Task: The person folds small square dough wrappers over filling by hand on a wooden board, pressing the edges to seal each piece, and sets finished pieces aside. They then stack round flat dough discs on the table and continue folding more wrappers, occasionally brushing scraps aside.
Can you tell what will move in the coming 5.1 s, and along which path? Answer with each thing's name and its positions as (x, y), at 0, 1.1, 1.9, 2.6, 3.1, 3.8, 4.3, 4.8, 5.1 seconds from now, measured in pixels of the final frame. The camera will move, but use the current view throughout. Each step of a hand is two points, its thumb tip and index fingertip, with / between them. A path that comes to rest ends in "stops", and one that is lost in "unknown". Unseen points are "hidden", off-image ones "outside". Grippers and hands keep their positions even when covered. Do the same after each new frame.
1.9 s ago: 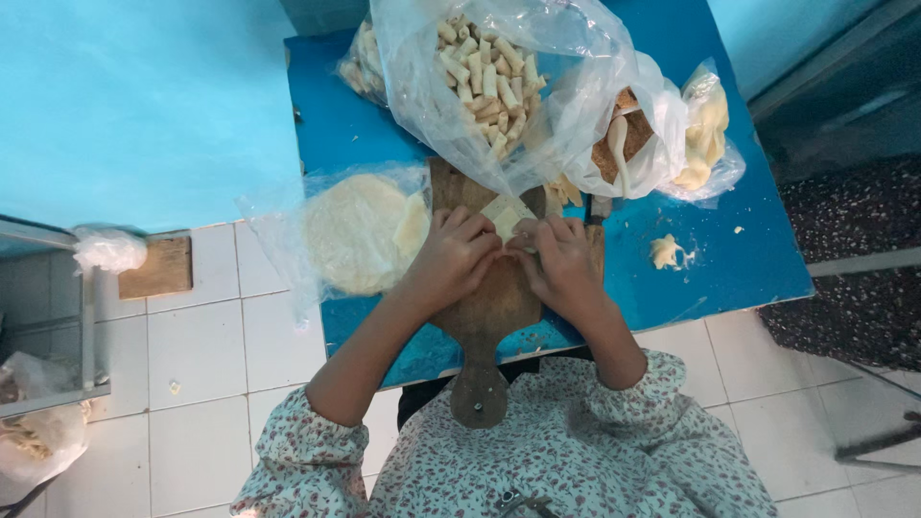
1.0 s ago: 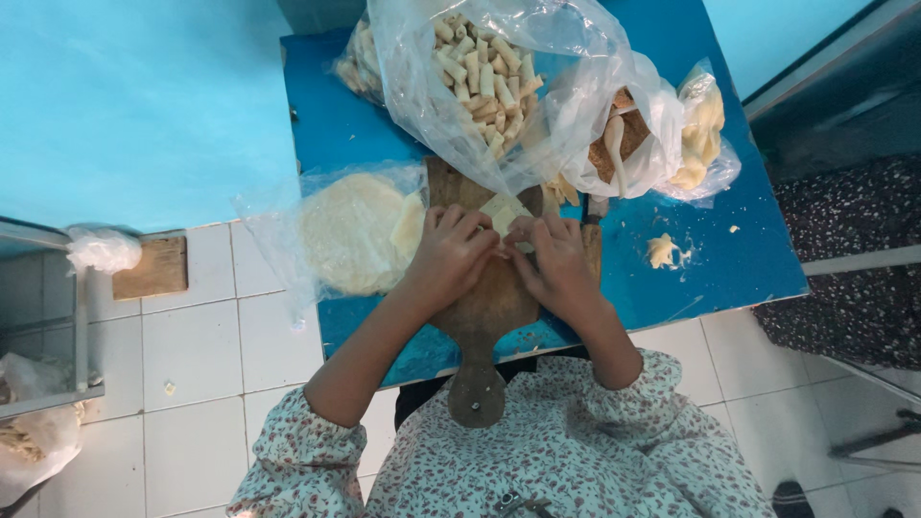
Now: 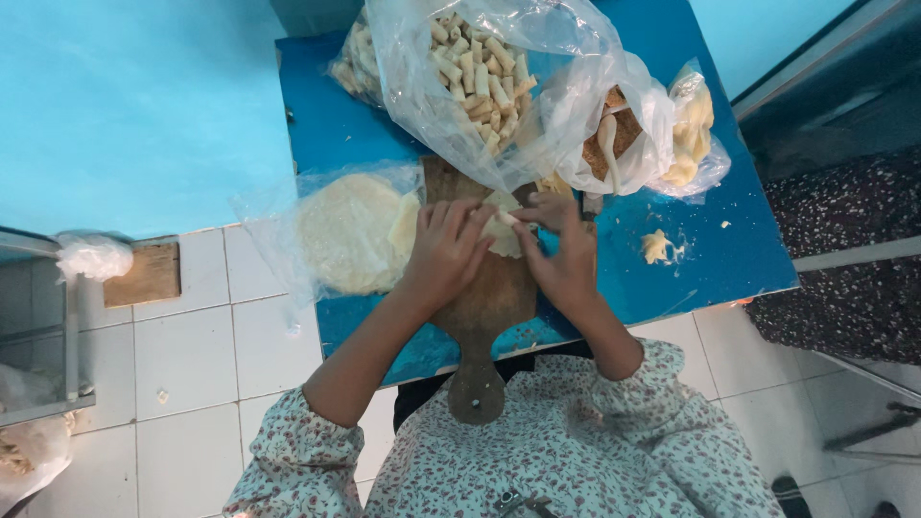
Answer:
small white plastic spoon: (607, 145) (607, 145) (624, 145) (632, 140) (624, 147) (628, 152) (629, 155) (597, 200) (536, 232)
left hand: (488, 242)/(492, 205) (491, 247)/(487, 225) (483, 254)/(474, 228) (477, 249)/(466, 237) (476, 240)/(467, 233) (482, 240)/(467, 228) (483, 241)/(471, 231) (483, 240)/(478, 223) (481, 240)/(478, 221)
right hand: (521, 227)/(531, 209) (627, 171)/(650, 136) (618, 158)/(634, 126) (657, 143)/(661, 117) (656, 142)/(658, 125) (663, 144)/(664, 127) (664, 147)/(669, 128) (641, 198)/(656, 179) (568, 233)/(586, 210)

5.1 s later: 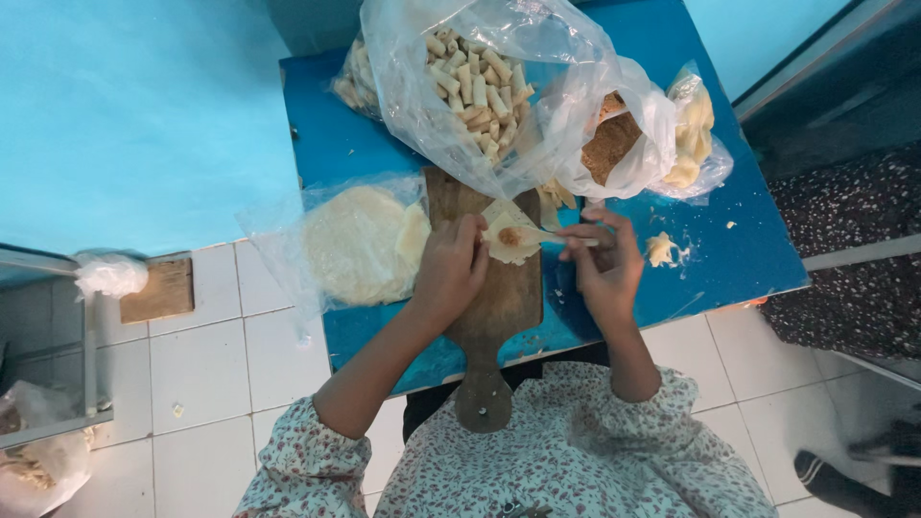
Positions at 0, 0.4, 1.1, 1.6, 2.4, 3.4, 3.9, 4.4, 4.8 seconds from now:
small white plastic spoon: (540, 237) (526, 246) (616, 169) stops
left hand: (486, 248)/(482, 228) (485, 244)/(481, 227) (501, 251)/(498, 239) (493, 256)/(493, 233) (495, 253)/(497, 227) (496, 265)/(504, 226) (494, 243)/(504, 211) (489, 251)/(498, 243) (490, 256)/(495, 242)
right hand: (572, 237)/(590, 215) (564, 265)/(563, 259) (617, 209)/(641, 181) (532, 252)/(546, 220) (509, 252)/(519, 216) (514, 246)/(524, 201) (512, 247)/(518, 198) (516, 246)/(521, 204) (513, 254)/(522, 209)

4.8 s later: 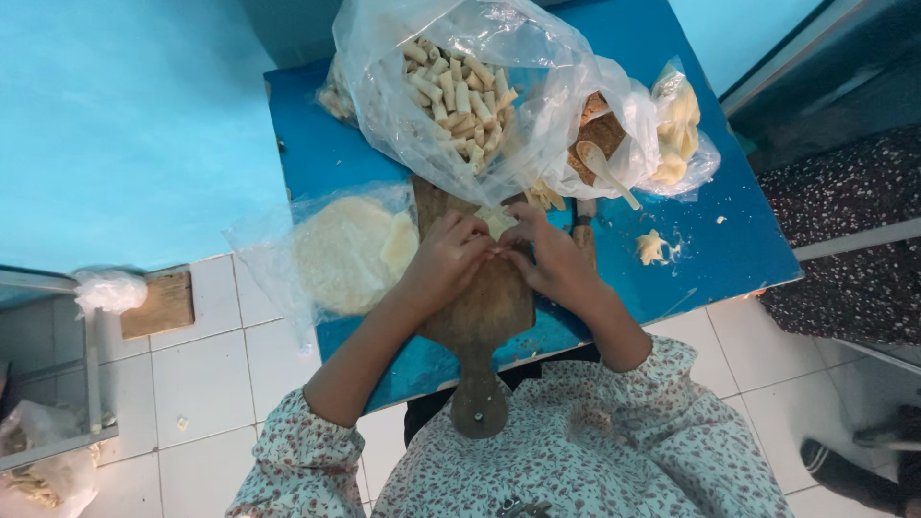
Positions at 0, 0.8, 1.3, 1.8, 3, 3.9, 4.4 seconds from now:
small pale dough wrapper: (495, 226) (497, 226) (493, 226) (489, 223) (509, 158) hidden hidden
left hand: (484, 259)/(488, 245) (486, 240)/(489, 232) (483, 240)/(486, 228) (484, 241)/(478, 196) (493, 246)/(490, 211) (477, 236)/(467, 228) (476, 230)/(470, 211)
right hand: (507, 256)/(514, 211) (507, 242)/(514, 211) (510, 242)/(509, 216) (507, 234)/(504, 205) (542, 185)/(569, 112) (612, 164)/(656, 131) (620, 162)/(647, 131)

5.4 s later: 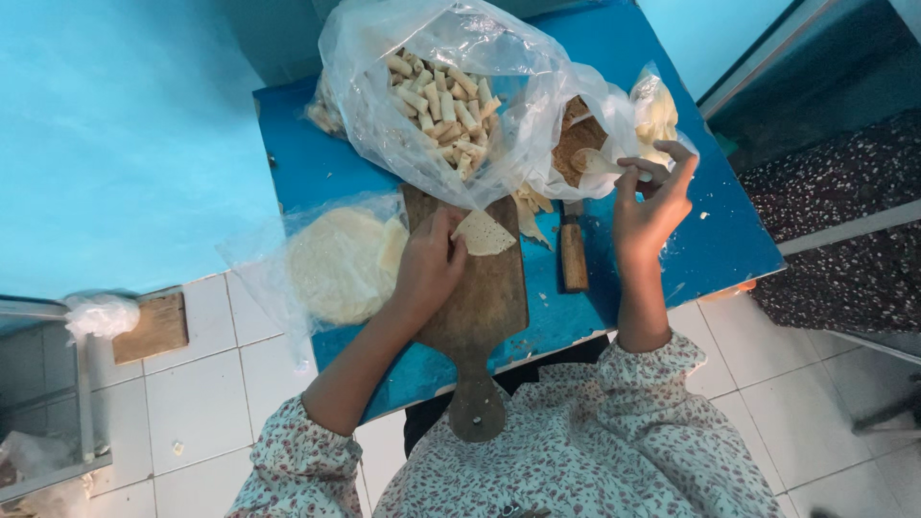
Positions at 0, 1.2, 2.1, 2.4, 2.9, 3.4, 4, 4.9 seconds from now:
small white plastic spoon: (604, 165) (502, 239) (584, 160) stops
left hand: (463, 238)/(456, 219) (466, 240)/(461, 221) (478, 245)/(477, 229) (478, 252)/(480, 241) (481, 252)/(486, 239) (479, 250)/(486, 231) (476, 259)/(480, 242) (478, 240)/(482, 233)
right hand: (633, 166)/(661, 147) (543, 258)/(549, 251) (515, 246)/(520, 212) (512, 245)/(517, 208) (506, 241)/(524, 198) (497, 251)/(507, 213) (498, 246)/(501, 214) (504, 230)/(502, 217)

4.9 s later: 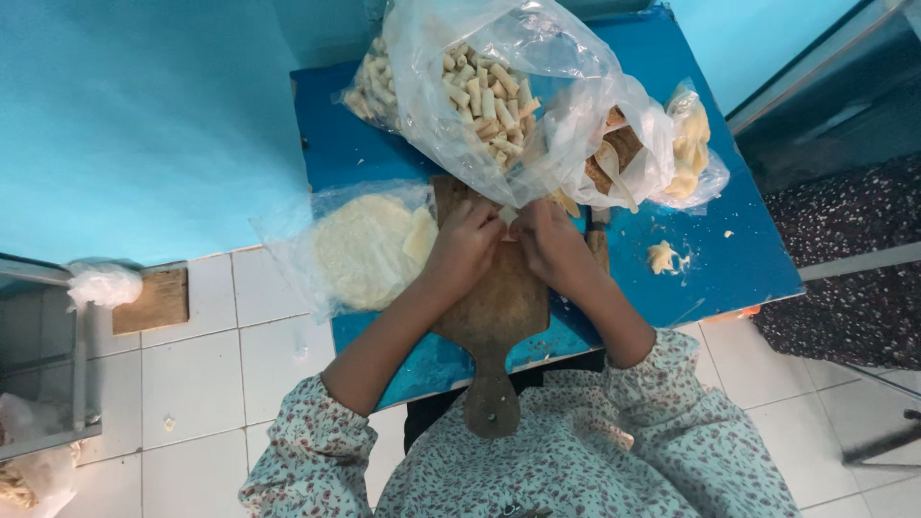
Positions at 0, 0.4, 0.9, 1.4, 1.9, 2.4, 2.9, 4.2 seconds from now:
small pale dough wrapper: (508, 223) (504, 224) (505, 225) (502, 219) (501, 213) (502, 208) (498, 256) hidden
bunch of cut dough wrappers: (419, 237) (419, 237) (419, 237) (419, 237) (419, 237) (423, 237) (427, 236) (508, 272)
left hand: (495, 240)/(501, 233) (495, 246)/(500, 234) (491, 236)/(497, 230) (491, 235)/(496, 222) (482, 229)/(488, 202) (432, 218)/(445, 199) (428, 236)/(416, 212) (511, 279)/(502, 269)
right hand: (522, 232)/(522, 219) (514, 238)/(519, 223) (514, 232)/(527, 212) (512, 233)/(520, 219) (519, 234)/(520, 211) (513, 221)/(509, 191) (511, 260)/(519, 225) (526, 269)/(541, 234)

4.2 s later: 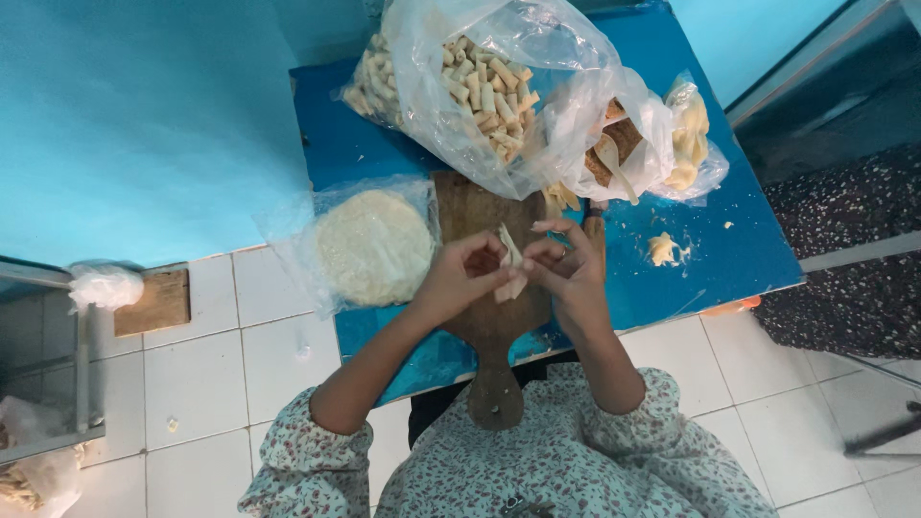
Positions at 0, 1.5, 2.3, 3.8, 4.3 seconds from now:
left hand: (512, 274)/(503, 264) (493, 263)/(482, 244) (477, 267)/(475, 245) (484, 278)/(478, 244) (484, 276)/(477, 245)
right hand: (527, 263)/(541, 229) (519, 266)/(542, 220) (698, 294)/(689, 260) (536, 273)/(507, 242) (526, 264)/(497, 226)

